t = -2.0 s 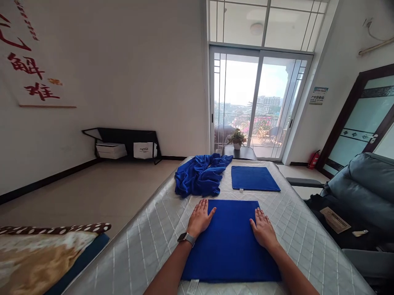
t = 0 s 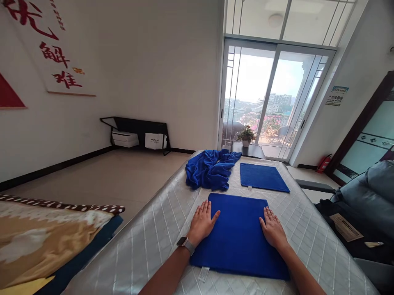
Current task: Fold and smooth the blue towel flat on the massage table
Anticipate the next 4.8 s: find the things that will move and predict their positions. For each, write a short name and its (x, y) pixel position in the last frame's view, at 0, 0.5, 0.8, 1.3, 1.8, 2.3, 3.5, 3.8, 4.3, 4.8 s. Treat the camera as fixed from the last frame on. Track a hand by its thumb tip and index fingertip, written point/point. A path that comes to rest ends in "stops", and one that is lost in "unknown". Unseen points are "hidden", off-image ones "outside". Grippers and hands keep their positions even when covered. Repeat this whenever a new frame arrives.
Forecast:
left hand: (218, 213)/(211, 201) (218, 213)/(210, 202) (221, 213)/(213, 201) (271, 234)/(265, 218) (226, 228)/(220, 211) (221, 228)/(214, 212) (256, 274)/(253, 242) (231, 287)/(232, 254) outside/(224, 263) (225, 288)/(223, 266)
right hand: (261, 220)/(265, 210) (262, 230)/(265, 217) (262, 233)/(266, 221) (266, 236)/(266, 222) (263, 234)/(267, 221) (265, 235)/(266, 221) (263, 256)/(267, 238) (263, 256)/(267, 238) (264, 255)/(268, 237) (259, 228)/(262, 216)

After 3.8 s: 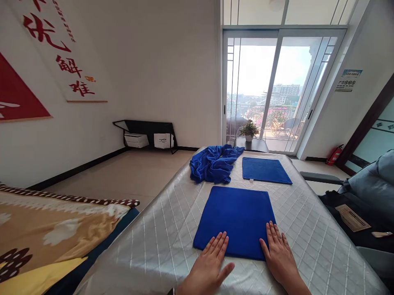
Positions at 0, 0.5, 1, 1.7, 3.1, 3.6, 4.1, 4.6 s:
left hand: (230, 267)/(231, 239) (224, 277)/(223, 247) (225, 268)/(224, 249) (244, 220)/(239, 205) (218, 214)/(212, 202) (263, 210)/(259, 198) (237, 196)/(231, 188) (225, 194)/(219, 186)
right hand: (262, 242)/(266, 226) (263, 241)/(267, 225) (258, 217)/(262, 206) (259, 218)/(262, 207) (258, 200)/(261, 193) stops

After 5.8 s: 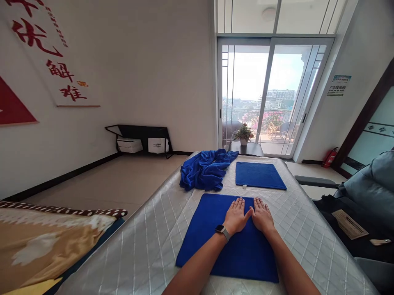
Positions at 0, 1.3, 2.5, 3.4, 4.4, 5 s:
left hand: (250, 211)/(244, 201) (215, 208)/(209, 198) (236, 223)/(232, 209) (206, 221)/(200, 208) (233, 246)/(231, 224) (205, 256)/(203, 231)
right hand: (252, 209)/(255, 199) (252, 217)/(255, 206) (251, 222)/(256, 211) (253, 232)/(257, 218) (252, 248)/(257, 231) (253, 249)/(258, 232)

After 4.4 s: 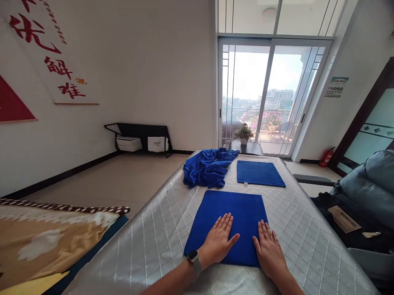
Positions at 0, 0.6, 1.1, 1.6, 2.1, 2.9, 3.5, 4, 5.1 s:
left hand: (236, 237)/(234, 218) (211, 247)/(208, 224) (212, 251)/(208, 224) (244, 226)/(239, 209) (235, 209)/(230, 197) (218, 203)/(211, 194) (217, 202)/(209, 193) (256, 207)/(253, 199) (225, 197)/(217, 189)
right hand: (254, 239)/(258, 224) (255, 239)/(259, 225) (253, 214)/(257, 204) (253, 214)/(256, 203) (253, 213)/(256, 203) (253, 205)/(256, 197) (252, 203)/(256, 196) (254, 206)/(256, 196) (252, 203)/(256, 195)

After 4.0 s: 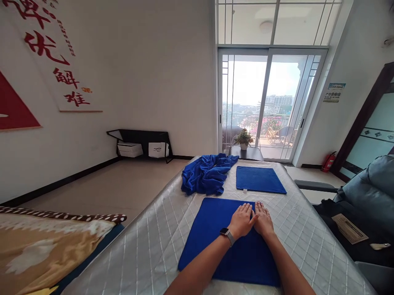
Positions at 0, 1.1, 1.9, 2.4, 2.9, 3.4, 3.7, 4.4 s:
left hand: (256, 216)/(253, 207) (224, 205)/(216, 197) (233, 211)/(228, 201) (214, 211)/(208, 201) (213, 210)/(207, 201) (254, 260)/(253, 233) (242, 272)/(242, 241) (199, 278)/(202, 250)
right hand: (254, 214)/(256, 204) (252, 211)/(256, 203) (252, 212)/(256, 203) (253, 212)/(256, 203) (255, 235)/(258, 222) (256, 249)/(257, 233) (256, 248)/(259, 231) (256, 252)/(259, 236)

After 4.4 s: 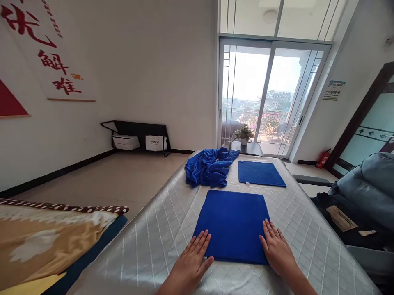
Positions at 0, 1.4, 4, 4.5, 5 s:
folded blue towel: (235, 224) (235, 224) hidden (243, 215) (263, 214)
left hand: (210, 260)/(212, 236) (211, 260)/(215, 260) unknown
right hand: (260, 238)/(262, 224) (267, 264)/(261, 263) unknown

